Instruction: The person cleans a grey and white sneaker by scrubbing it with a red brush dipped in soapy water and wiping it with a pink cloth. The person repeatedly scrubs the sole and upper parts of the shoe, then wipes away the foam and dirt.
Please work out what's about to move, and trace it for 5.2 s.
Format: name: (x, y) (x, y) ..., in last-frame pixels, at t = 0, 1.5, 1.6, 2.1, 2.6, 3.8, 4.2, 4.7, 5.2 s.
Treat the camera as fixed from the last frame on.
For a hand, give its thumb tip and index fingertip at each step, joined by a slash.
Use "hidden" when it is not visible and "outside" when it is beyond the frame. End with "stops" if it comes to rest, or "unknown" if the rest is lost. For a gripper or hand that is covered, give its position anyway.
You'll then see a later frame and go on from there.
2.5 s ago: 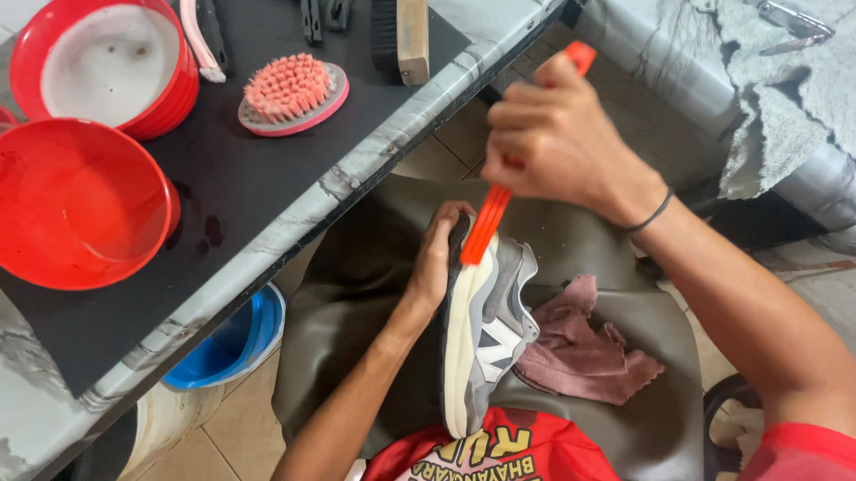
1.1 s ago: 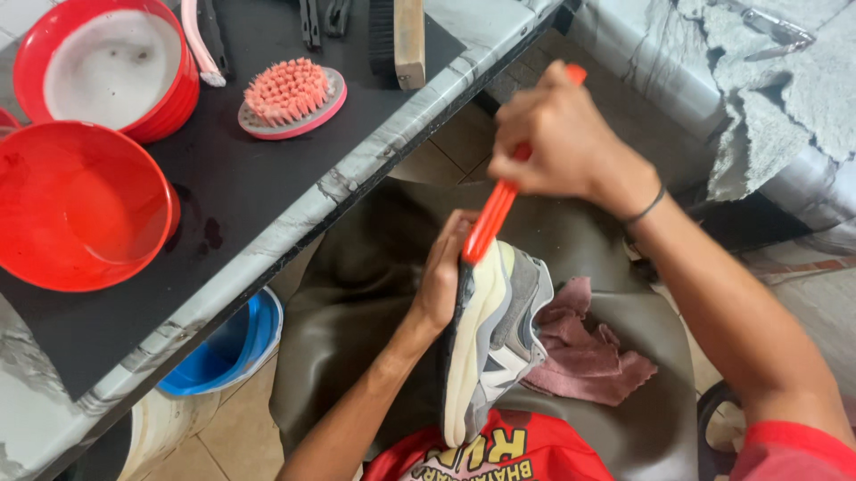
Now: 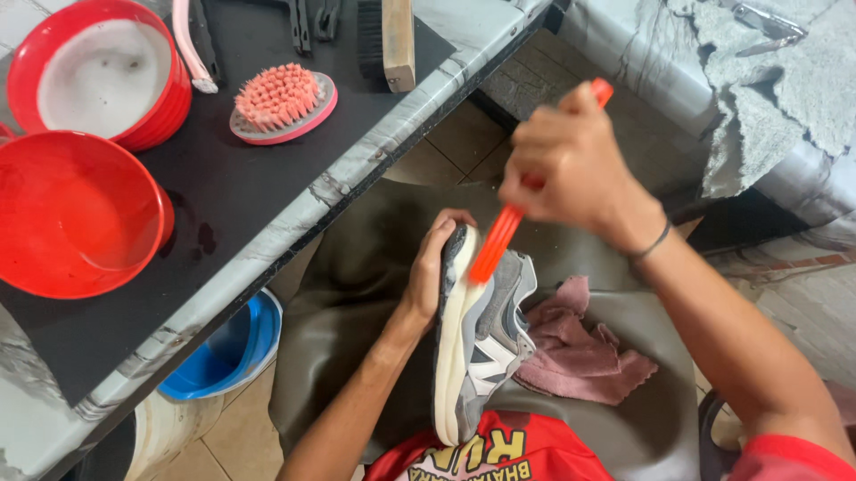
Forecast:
grey and white sneaker: (479, 331) (476, 326) (476, 326) (477, 318) (479, 332) (476, 334) (456, 278) (483, 347) (515, 361)
red long-handled brush: (530, 187) (490, 238) (496, 230) (519, 184) (489, 237) (503, 239) (467, 322) (519, 267) (539, 241)
left hand: (453, 231)/(478, 232) (443, 222)/(461, 225) (439, 225)/(457, 225) (440, 219)/(459, 219) (442, 218)/(463, 220) (442, 221)/(462, 223) (449, 215)/(468, 218) (479, 240)/(506, 242) (505, 267)/(526, 272)
right hand: (501, 187)/(533, 199) (465, 241)/(489, 250) (473, 228)/(500, 241) (486, 201)/(509, 210) (460, 234)/(488, 243) (483, 236)/(508, 247) (450, 303)/(471, 309) (523, 213)/(555, 235) (544, 191)/(579, 220)

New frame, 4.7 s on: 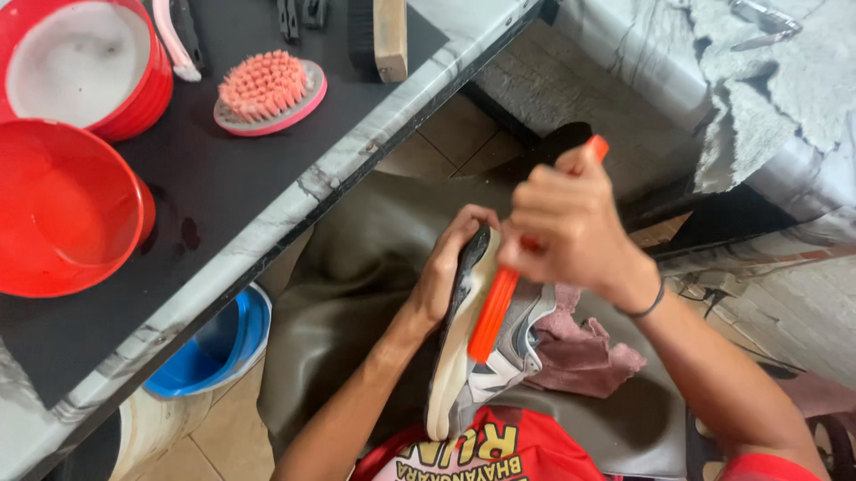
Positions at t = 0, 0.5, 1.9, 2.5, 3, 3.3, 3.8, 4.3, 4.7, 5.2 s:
grey and white sneaker: (479, 339) (512, 354) (491, 346) (481, 335) (475, 330) (474, 331) (476, 326) (460, 329) (446, 325) (446, 312)
red long-handled brush: (518, 259) (556, 235) (570, 245) (487, 319) (489, 287) (474, 290) (499, 224) outside outside outside
pink cloth: (583, 353) (583, 353) (583, 353) (583, 353) (583, 353) (583, 353) (583, 353) (583, 353) (583, 353) (560, 348)
left hand: (477, 231)/(504, 233) (503, 259)/(525, 264) (478, 246)/(506, 248) (455, 218)/(476, 220) (440, 212)/(462, 213) (443, 213)/(464, 213) (444, 216)/(466, 217) (416, 226)/(443, 234) (391, 230)/(419, 233) (392, 219)/(415, 220)
right hand: (523, 204)/(554, 226) (545, 182)/(580, 212) (544, 201)/(576, 225) (465, 276)/(489, 281) (476, 245)/(499, 259) (470, 241)/(491, 249) (486, 201)/(511, 216) outside (521, 118)/(514, 62) (578, 344)/(564, 324)

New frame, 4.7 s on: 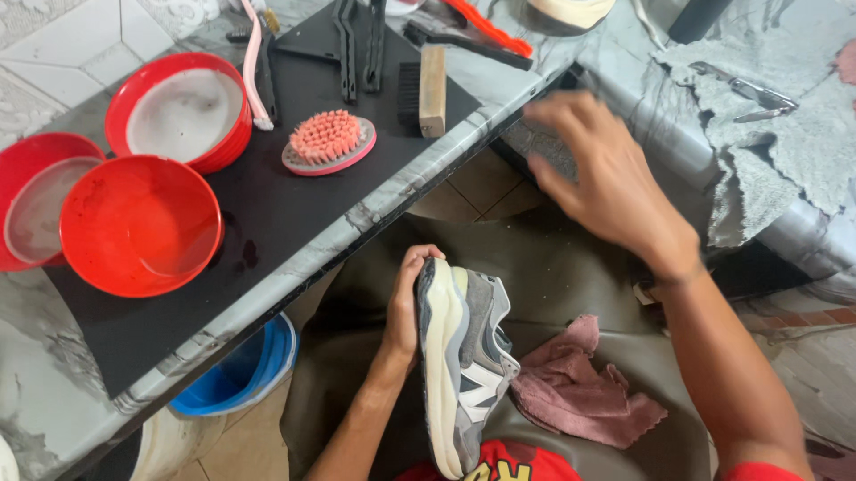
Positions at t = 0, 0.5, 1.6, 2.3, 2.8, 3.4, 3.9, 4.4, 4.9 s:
grey and white sneaker: (463, 361) (464, 350) (462, 353) (459, 332) (471, 365) (480, 385) (474, 359) (492, 373) (455, 357)
pink cloth: (580, 390) (572, 392) (461, 382) (450, 424) (490, 332) (507, 347) (471, 419) (554, 248) (520, 457)
left hand: (417, 268)/(442, 272) (417, 259)/(439, 261) (426, 256)/(448, 253) (413, 260)/(433, 260) (434, 270)/(456, 269) (457, 281)/(478, 282) (420, 276)/(472, 277) (426, 275)/(450, 245) (396, 264)/(427, 246)
right hand: (536, 175)/(530, 130) (593, 392)/(580, 371) (469, 334)/(452, 327) (463, 438)/(457, 411) (499, 303)/(501, 294) (511, 313)/(509, 294) (466, 389)/(451, 365) (545, 225)/(527, 229) (517, 404)/(493, 378)

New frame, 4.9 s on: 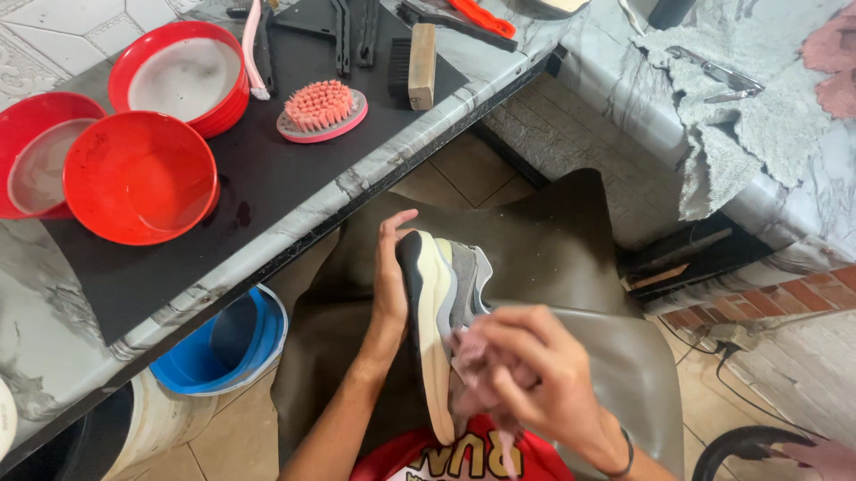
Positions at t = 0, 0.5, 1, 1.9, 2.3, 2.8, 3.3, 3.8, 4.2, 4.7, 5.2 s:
grey and white sneaker: (441, 327) (435, 325) (451, 352) (448, 344) (450, 342) (454, 347) (453, 341) (439, 333) (421, 288) (402, 291) (384, 303)
red long-handled brush: (471, 9) (471, 9) (471, 9) (471, 9) (471, 9) (471, 9) (471, 9) (471, 9) (471, 9) outside (183, 43)
pink cloth: (487, 377) (436, 443) (507, 256) (505, 295) (497, 257) (472, 230) (588, 197) (739, 103) stops
left hand: (386, 236)/(417, 221) (391, 235)/(411, 221) (443, 269)/(465, 190) (426, 272)/(487, 191) (430, 268)/(488, 194) (436, 274)/(490, 203) (441, 260)/(487, 225) (411, 254)/(454, 249) (390, 262)/(416, 233) (385, 265)/(423, 242) (372, 278)/(409, 250)
right hand: (496, 362)/(474, 337) (451, 435)/(426, 416) (506, 241)/(486, 215) (502, 246)/(474, 250) (533, 201)/(501, 202) (469, 252)/(439, 242) (632, 176)/(608, 168) (721, 145)/(777, 77) (590, 105)/(586, 69) (458, 7)/outside (265, 49)/(249, 39)

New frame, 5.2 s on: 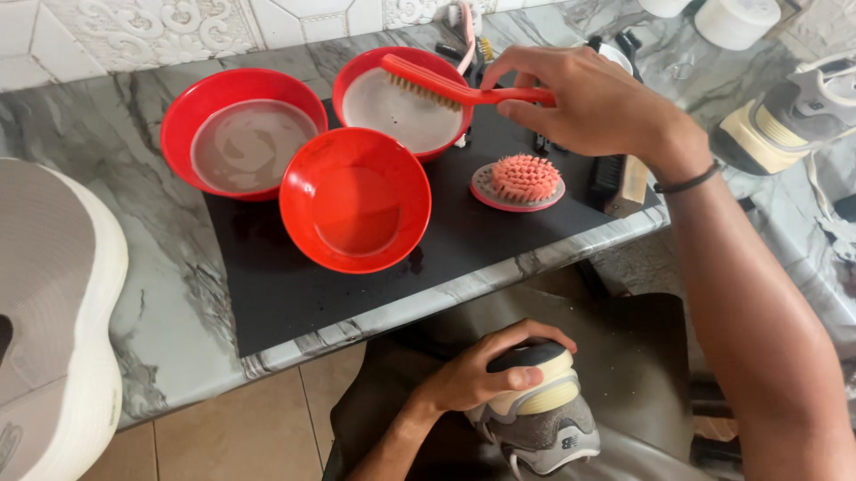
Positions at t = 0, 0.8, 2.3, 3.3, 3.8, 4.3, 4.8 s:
grey and white sneaker: (535, 408) (528, 405) (525, 415) stops
red long-handled brush: (471, 94) (443, 98) (260, 94) (357, 9) (389, 193) (380, 220) (383, 182)
right hand: (509, 113)/(490, 95) (470, 95)/(461, 90) (307, 97)/(307, 87) (345, 56)/(335, 43) (464, 191)/(441, 174) (448, 210)/(433, 203) (458, 188)/(433, 167)

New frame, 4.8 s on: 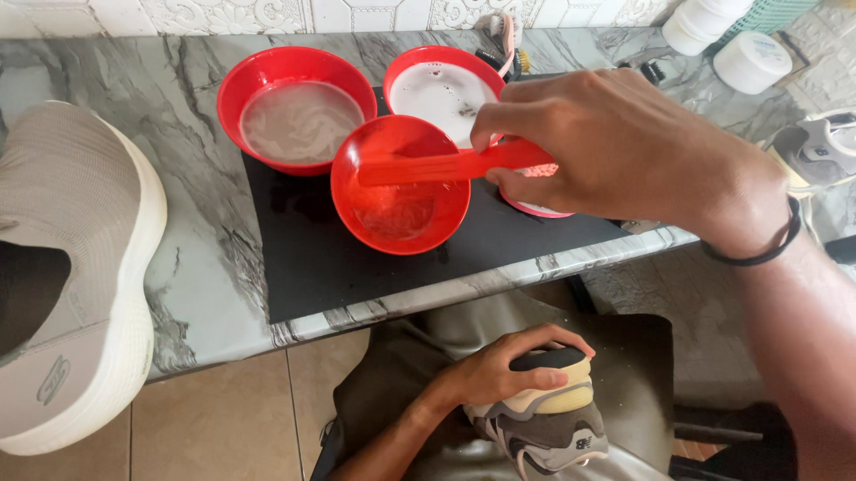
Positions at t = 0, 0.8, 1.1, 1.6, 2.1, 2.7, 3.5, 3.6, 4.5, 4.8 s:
grey and white sneaker: (543, 412) (548, 406) (567, 417) (665, 478) outside (669, 470) (655, 463) (652, 469) (651, 461) (637, 440)
red long-handled brush: (461, 164) (522, 184) (660, 328) (663, 420) (679, 430) (691, 428) (674, 414) (708, 394) (714, 436) (705, 436)
left hand: (565, 382)/(589, 362) (565, 380)/(589, 361) (569, 380)/(596, 372) (664, 427)/(675, 419) (674, 432)/(678, 422) (654, 423)/(667, 417) (636, 410)/(661, 403) (634, 410)/(660, 403) (642, 397)/(665, 395) (648, 379)/(666, 379)
right hand: (515, 182)/(491, 159) (577, 225)/(552, 181) (679, 358)/(663, 341) (685, 386)/(684, 425) (704, 391)/(711, 429) (697, 398)/(710, 440) (665, 384)/(684, 419) (687, 373)/(703, 406) (713, 403)/(730, 443) (711, 403)/(727, 442)

